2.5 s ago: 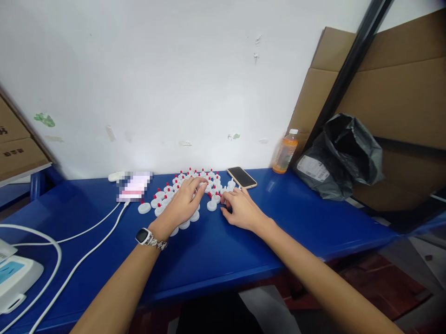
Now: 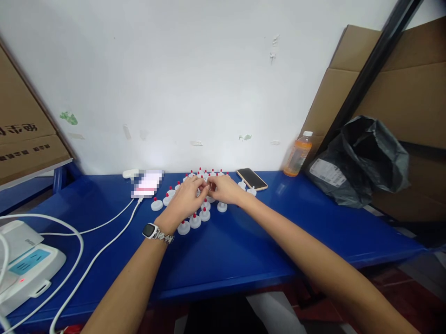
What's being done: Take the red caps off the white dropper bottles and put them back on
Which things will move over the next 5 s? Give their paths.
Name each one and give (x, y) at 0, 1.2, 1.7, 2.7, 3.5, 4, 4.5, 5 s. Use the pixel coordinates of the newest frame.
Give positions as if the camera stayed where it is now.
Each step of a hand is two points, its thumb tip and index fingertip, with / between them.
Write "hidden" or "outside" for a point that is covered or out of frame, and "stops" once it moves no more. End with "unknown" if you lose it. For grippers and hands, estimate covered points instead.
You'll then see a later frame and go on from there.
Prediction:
white nozzle lid: hidden hidden hidden hidden (234, 185) (224, 180) (223, 185) (222, 186)
left hand: (209, 187)/(207, 193) (225, 186)/(227, 190) (215, 179)/(218, 185) (217, 173)/(224, 176) (223, 184)/(223, 190) (222, 185)/(221, 182) (225, 191)/(227, 181) (225, 191)/(226, 182)
right hand: (208, 190)/(210, 192) (233, 194)/(234, 196) (221, 175)/(224, 181) (225, 173)/(232, 182) (231, 178)/(233, 179) (227, 174)/(229, 177) (231, 201)/(232, 200) (233, 199)/(234, 200)

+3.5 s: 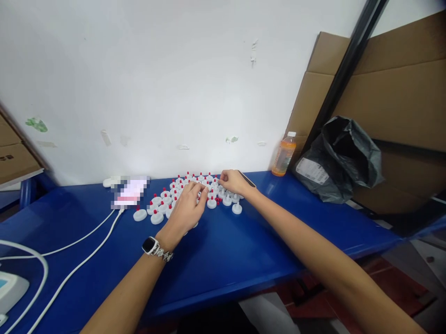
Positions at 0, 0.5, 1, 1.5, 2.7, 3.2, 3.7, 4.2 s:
white nozzle lid: (222, 188) (211, 184) (208, 190) (207, 191) (209, 190) (208, 188) hidden hidden
left hand: (207, 189)/(209, 195) (206, 190)/(207, 186) (210, 196)/(213, 185) (210, 196)/(212, 186) (211, 194)/(215, 184) (209, 189)/(210, 176) (208, 194)/(210, 192) (208, 195)/(210, 193)
right hand: (218, 182)/(221, 182) (213, 178)/(215, 181) (218, 205)/(219, 205) (220, 203)/(221, 205) (216, 185)/(225, 192) (215, 181)/(222, 187) (215, 185)/(216, 186) (227, 190)/(226, 191)

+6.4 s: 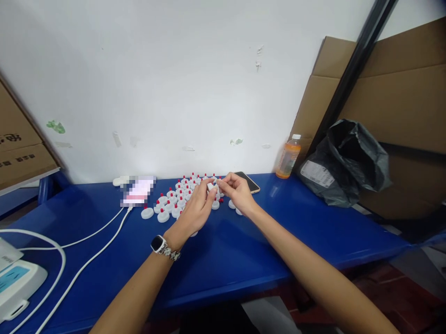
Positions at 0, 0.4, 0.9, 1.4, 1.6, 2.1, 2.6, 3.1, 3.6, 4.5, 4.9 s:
white nozzle lid: (232, 204) (232, 204) (231, 203) (210, 191) (209, 190) (208, 189) (208, 188) (210, 190) hidden hidden hidden
white nozzle lid: hidden hidden hidden hidden hidden hidden hidden hidden (229, 199) (217, 197) (208, 191)
left hand: (214, 189)/(215, 182) (212, 194)/(212, 191) (214, 196)/(214, 195) (211, 192)/(215, 190) (211, 191)/(215, 190) (209, 190)/(214, 187) (210, 188)/(213, 188) (212, 189)/(217, 187) (211, 188)/(214, 183) (223, 203)/(221, 190) (211, 192)/(214, 188)
right hand: (217, 181)/(224, 186) (227, 188)/(228, 191) (231, 198)/(231, 199) (221, 194)/(222, 196) (223, 201)/(222, 199) (221, 185)/(222, 186) (219, 185)/(218, 187) (218, 186)/(222, 189) (229, 194)/(232, 194) (218, 188)/(223, 191) (219, 200)/(222, 199)

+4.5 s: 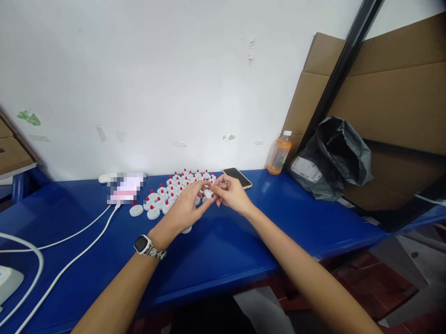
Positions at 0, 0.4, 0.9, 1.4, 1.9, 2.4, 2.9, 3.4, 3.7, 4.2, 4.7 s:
white nozzle lid: (208, 193) (200, 187) (200, 185) (205, 186) (207, 184) (220, 198) (220, 200) hidden hidden hidden hidden
white nozzle lid: hidden hidden hidden hidden hidden hidden (223, 188) (195, 185) (197, 186) (196, 188) (202, 187)
left hand: (215, 199)/(213, 186) (203, 188)/(206, 184) (203, 188)/(207, 182) (203, 184)/(209, 182) (208, 186)/(210, 176) (209, 190)/(210, 188) (213, 194)/(214, 190) (197, 184)/(200, 182) (199, 186)/(202, 184) (200, 187)/(202, 186) (201, 185)/(206, 185)
right hand: (210, 184)/(215, 187) (212, 197)/(215, 196) (213, 182)/(213, 184) (211, 181)/(217, 188) (212, 180)/(221, 185) (222, 187)/(224, 191) (224, 184)/(228, 186) (207, 197)/(206, 196) (208, 200)/(207, 197) (208, 199)/(210, 198) (207, 183)/(212, 187)

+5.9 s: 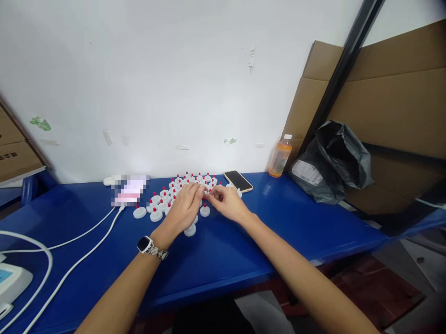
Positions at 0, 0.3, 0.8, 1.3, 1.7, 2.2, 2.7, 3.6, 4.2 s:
white nozzle lid: hidden (230, 190) (213, 188) (195, 187) (198, 188) (204, 189) (203, 188) (204, 199) hidden
left hand: (203, 188)/(207, 194) (217, 190)/(217, 195) (213, 192)/(212, 185) (196, 185)/(199, 190) (200, 186)/(202, 191) (204, 186)/(207, 191) (203, 183)/(208, 191) (204, 192)/(204, 196) (220, 189)/(218, 194)
right hand: (206, 195)/(210, 201) (232, 187)/(232, 184) (217, 185)/(220, 187) (205, 199)/(206, 197) (204, 191)/(205, 190) (209, 186)/(212, 189) (206, 187)/(214, 190) (206, 199)/(205, 201) (235, 190)/(233, 189)

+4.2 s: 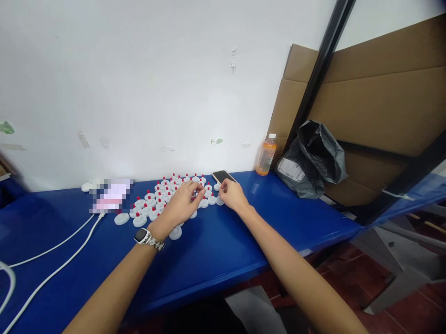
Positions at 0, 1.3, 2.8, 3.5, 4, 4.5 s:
white nozzle lid: (220, 199) (179, 189) (189, 188) (193, 198) hidden hidden
left hand: (205, 191)/(204, 195) (183, 192)/(183, 188) (191, 190)/(194, 182) (187, 196)/(189, 195) (171, 228)/(171, 210) (162, 235)/(150, 206)
right hand: (222, 190)/(221, 190) (193, 194)/(195, 195) (193, 181)/(201, 186) (196, 195)/(197, 193) (195, 224)/(192, 200) (195, 210)/(192, 191)

